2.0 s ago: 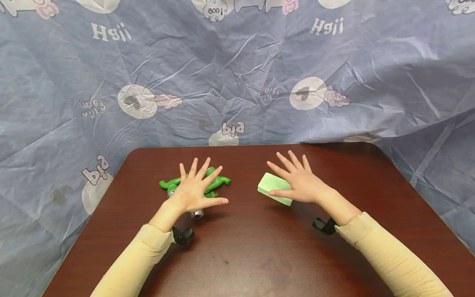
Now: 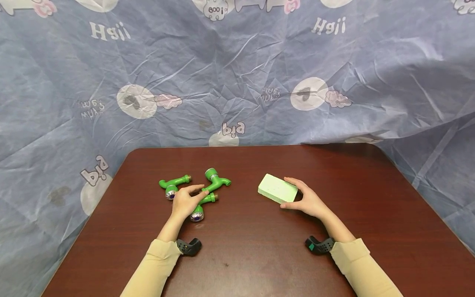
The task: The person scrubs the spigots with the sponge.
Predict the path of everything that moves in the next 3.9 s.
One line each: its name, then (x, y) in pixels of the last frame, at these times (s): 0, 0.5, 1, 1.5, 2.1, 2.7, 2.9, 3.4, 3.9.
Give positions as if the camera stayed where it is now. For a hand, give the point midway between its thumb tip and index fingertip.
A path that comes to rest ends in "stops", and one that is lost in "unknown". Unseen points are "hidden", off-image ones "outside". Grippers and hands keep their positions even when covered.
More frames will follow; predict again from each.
green spigot with chrome-capped knob: (217, 181) (217, 181) (215, 176) (228, 169) (241, 173) (234, 170) (231, 168) stops
pale green sponge: (278, 189) (278, 189) (279, 183) (269, 179) (263, 178) (268, 171) (272, 166) (252, 176) (249, 178)
left hand: (211, 188) (211, 187) (207, 182) (216, 173) (228, 176) (224, 177) (221, 176) (231, 182) (230, 181)
right hand: (289, 192) (288, 192) (290, 187) (280, 181) (273, 180) (278, 175) (283, 171) (264, 180) (261, 183)

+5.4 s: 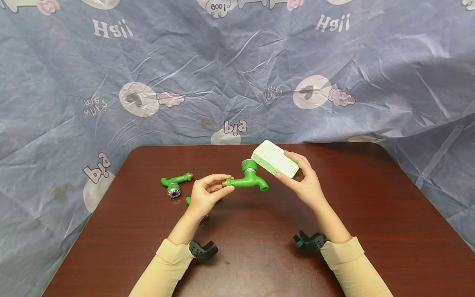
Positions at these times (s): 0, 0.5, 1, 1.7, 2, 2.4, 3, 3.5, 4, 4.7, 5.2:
green spigot with chrome-capped knob: (250, 177) (253, 179) (243, 172) (240, 169) (243, 171) (242, 171) (250, 167) (248, 166) (239, 183) (243, 178) (246, 176)
pale green sponge: (275, 160) (273, 163) (272, 168) (276, 167) (279, 166) (274, 170) (261, 185) (264, 185) (267, 182) (273, 171) (278, 169)
left hand: (237, 183) (239, 184) (230, 178) (228, 177) (230, 178) (230, 178) (238, 185) (237, 184) (236, 185) stops
right hand: (287, 164) (284, 166) (284, 169) (287, 170) (290, 169) (287, 173) (274, 187) (276, 186) (279, 184) (286, 175) (289, 171)

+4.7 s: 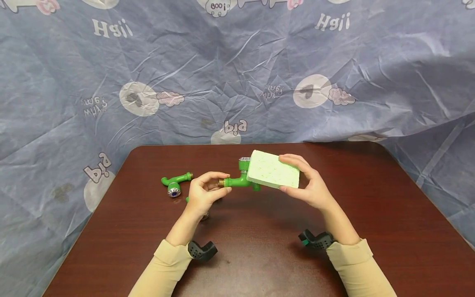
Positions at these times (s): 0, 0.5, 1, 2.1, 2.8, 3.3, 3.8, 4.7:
pale green sponge: (273, 170) (278, 168) (276, 168) (278, 169) (278, 169) (281, 164) (278, 170) (270, 173)
right hand: (286, 175) (289, 170) (287, 171) (287, 169) (286, 170) (292, 166) (290, 171) (282, 175)

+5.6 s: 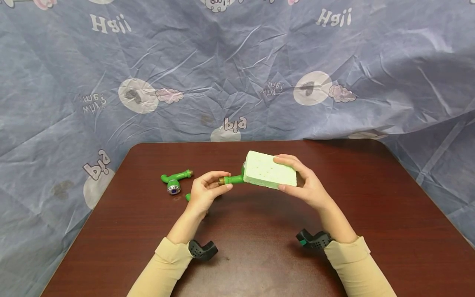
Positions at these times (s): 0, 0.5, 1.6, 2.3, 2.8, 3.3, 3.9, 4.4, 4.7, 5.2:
green spigot with chrome-capped knob: (240, 177) (242, 173) (231, 178) (232, 182) (235, 184) (236, 175) (242, 174) (239, 188) (239, 189) (235, 186)
pale green sponge: (270, 171) (272, 179) (257, 188) (261, 187) (267, 177) (274, 171) (275, 170) (268, 177) (266, 179) (265, 182)
left hand: (235, 180) (232, 177) (236, 179) (240, 183) (231, 176) (222, 170) (226, 174) (236, 179) (237, 179) (237, 183)
right hand: (282, 175) (283, 182) (269, 190) (271, 189) (278, 180) (285, 173) (286, 172) (278, 179) (276, 181) (276, 184)

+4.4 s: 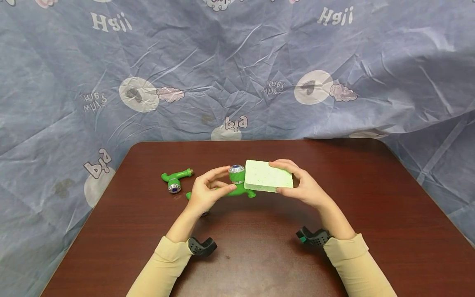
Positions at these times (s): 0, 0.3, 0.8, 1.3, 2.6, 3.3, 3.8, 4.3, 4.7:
green spigot with chrome-capped knob: (240, 187) (239, 188) (236, 185) (232, 182) (238, 179) (241, 175) (242, 177) (242, 179) (238, 179)
pale green sponge: (269, 177) (267, 178) (266, 182) (261, 183) (279, 173) (279, 176) (279, 177) (271, 178) (267, 179)
right hand: (279, 178) (277, 180) (277, 183) (274, 184) (290, 175) (289, 177) (290, 179) (280, 181) (277, 182)

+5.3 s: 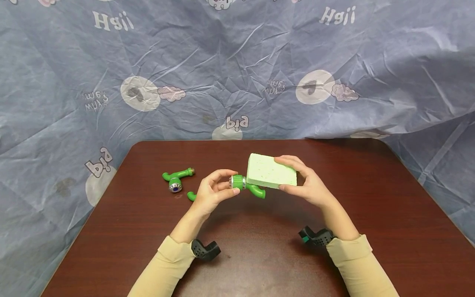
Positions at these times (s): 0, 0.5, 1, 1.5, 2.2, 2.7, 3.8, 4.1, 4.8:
green spigot with chrome-capped knob: (249, 186) (252, 187) (240, 182) (238, 189) (237, 187) (238, 179) (245, 179) (247, 178) (239, 185)
pale green sponge: (272, 172) (271, 168) (268, 177) (268, 180) (265, 180) (268, 179) (277, 175) (280, 172) (272, 170)
right hand: (283, 174) (284, 171) (279, 180) (278, 181) (276, 182) (279, 181) (287, 174) (290, 172) (284, 171)

